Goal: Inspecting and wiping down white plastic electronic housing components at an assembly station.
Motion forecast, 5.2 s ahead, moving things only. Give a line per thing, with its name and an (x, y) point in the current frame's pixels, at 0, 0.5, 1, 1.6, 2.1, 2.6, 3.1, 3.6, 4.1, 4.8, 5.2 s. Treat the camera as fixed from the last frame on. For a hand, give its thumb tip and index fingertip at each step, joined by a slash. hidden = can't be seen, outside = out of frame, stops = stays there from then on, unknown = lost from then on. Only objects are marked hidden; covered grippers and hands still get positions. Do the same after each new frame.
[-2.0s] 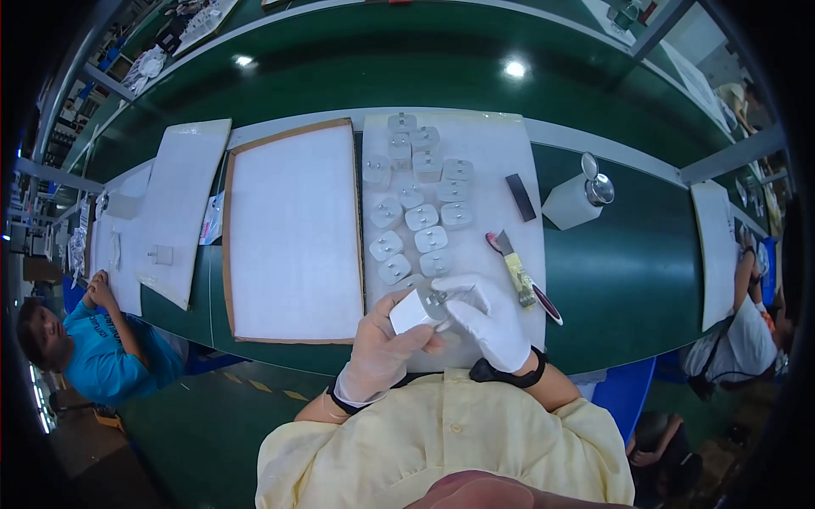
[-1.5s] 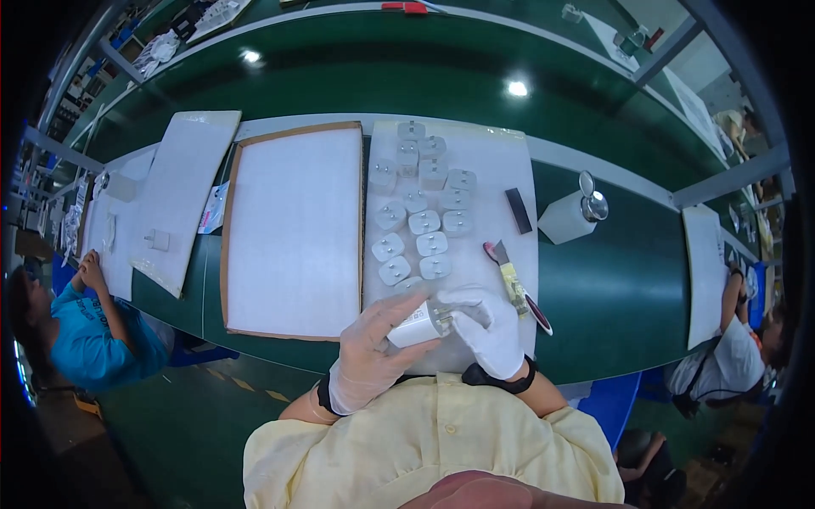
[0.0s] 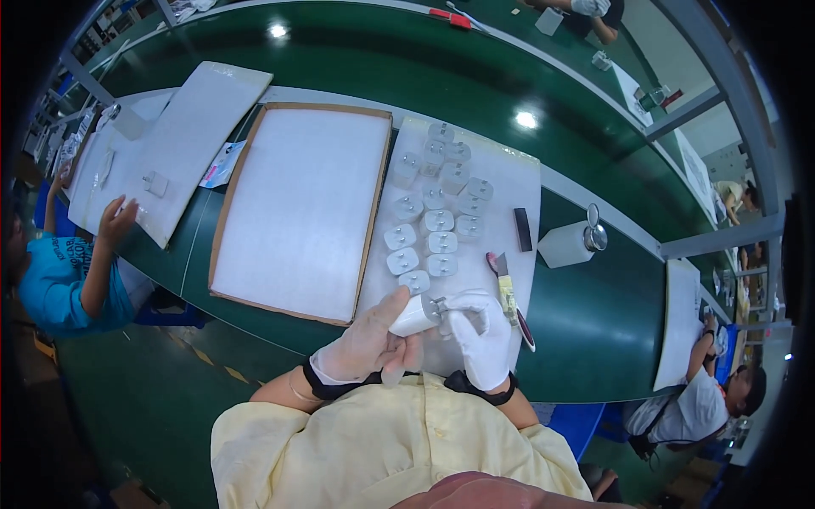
white USB charger plug: (414, 317) (419, 316) (417, 310) (445, 315) (496, 220) (543, 171) (571, 142) stops
white USB charger plug: (442, 265) (442, 265) (442, 265) (442, 265) (442, 265) (442, 265) (452, 271) (462, 277) (449, 317) (430, 302) (425, 301)
left hand: (402, 291)/(431, 325) (416, 307)/(431, 315) (429, 327)/(425, 291) (452, 335)/(451, 293) (425, 319)/(426, 256) (360, 331)/(345, 275) (376, 307)/(371, 266) (436, 331)/(450, 280) (473, 345)/(475, 305) (449, 321)/(440, 291) (450, 317)/(435, 286)
right hand: (446, 316)/(448, 305) (454, 315)/(449, 305) (448, 314)/(445, 296) (461, 303)/(436, 297) (501, 209)/(506, 208) (531, 122)/(532, 122) (458, 282)/(448, 259) (467, 290)/(470, 267) (576, 247)/(606, 220) (434, 331)/(442, 302) (454, 348)/(464, 325)

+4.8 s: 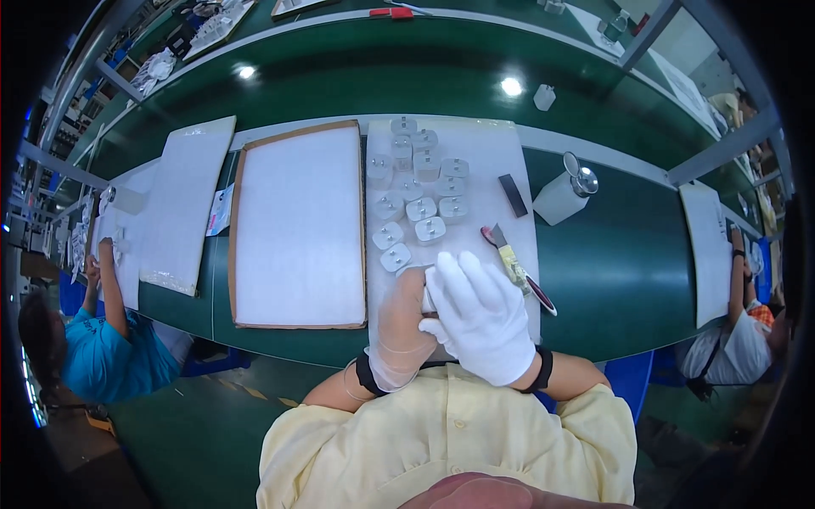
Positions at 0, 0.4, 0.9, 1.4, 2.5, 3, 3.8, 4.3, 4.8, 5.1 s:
white USB charger plug: (430, 290) (421, 291) (440, 297) (443, 325) (412, 345) (414, 351) stops
scraper blade with yellow taped handle: (508, 258) (508, 258) (508, 258) (508, 258) (468, 324) (436, 342) (433, 353) stops
left hand: (454, 305)/(436, 277) (452, 301)/(430, 274) (472, 312)/(453, 272) (459, 344)/(454, 305) (425, 350)/(430, 327) (431, 356)/(429, 333) (432, 358)/(431, 338) stops
right hand: (437, 317)/(434, 287) (458, 330)/(458, 305) (470, 306)/(468, 293) (470, 316)/(468, 307) (472, 339)/(466, 321) (467, 354)/(441, 328) (464, 367)/(446, 342) stops

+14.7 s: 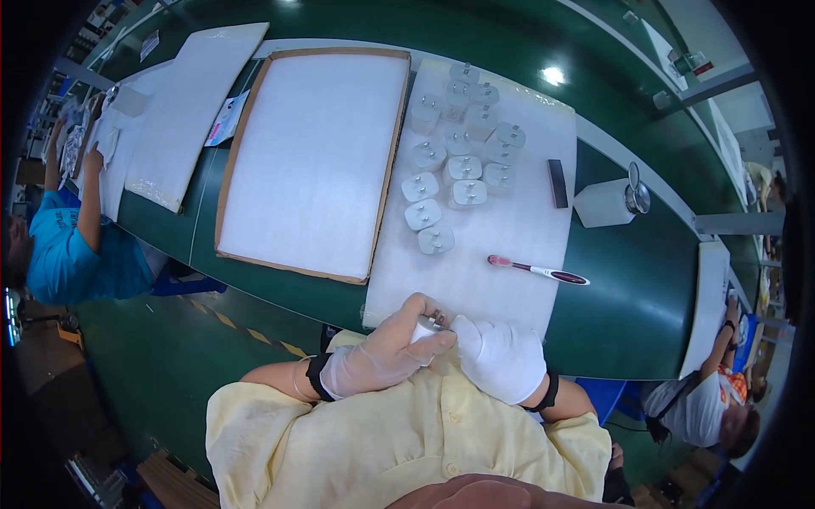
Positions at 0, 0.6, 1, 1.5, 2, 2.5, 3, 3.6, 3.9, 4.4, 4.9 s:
scraper blade with yellow taped handle: (446, 327) (446, 327) (447, 327) (447, 328) (428, 318) (430, 317) (431, 323) (432, 322) (433, 323) (434, 323) (440, 330)
left hand: (453, 337)/(442, 324) (454, 338)/(445, 324) (436, 325)/(438, 310) (439, 327)/(451, 295) (433, 326)/(445, 303) (436, 330)/(443, 304) (438, 337)/(448, 305) stops
right hand: (466, 340)/(463, 325) (466, 341)/(462, 324) (492, 319)/(484, 280) (465, 344)/(456, 317) (462, 340)/(447, 311) (457, 340)/(451, 309) (455, 342)/(458, 326) (443, 352)/(449, 318) (443, 352)/(448, 316) (455, 346)/(451, 314) (463, 347)/(458, 315)

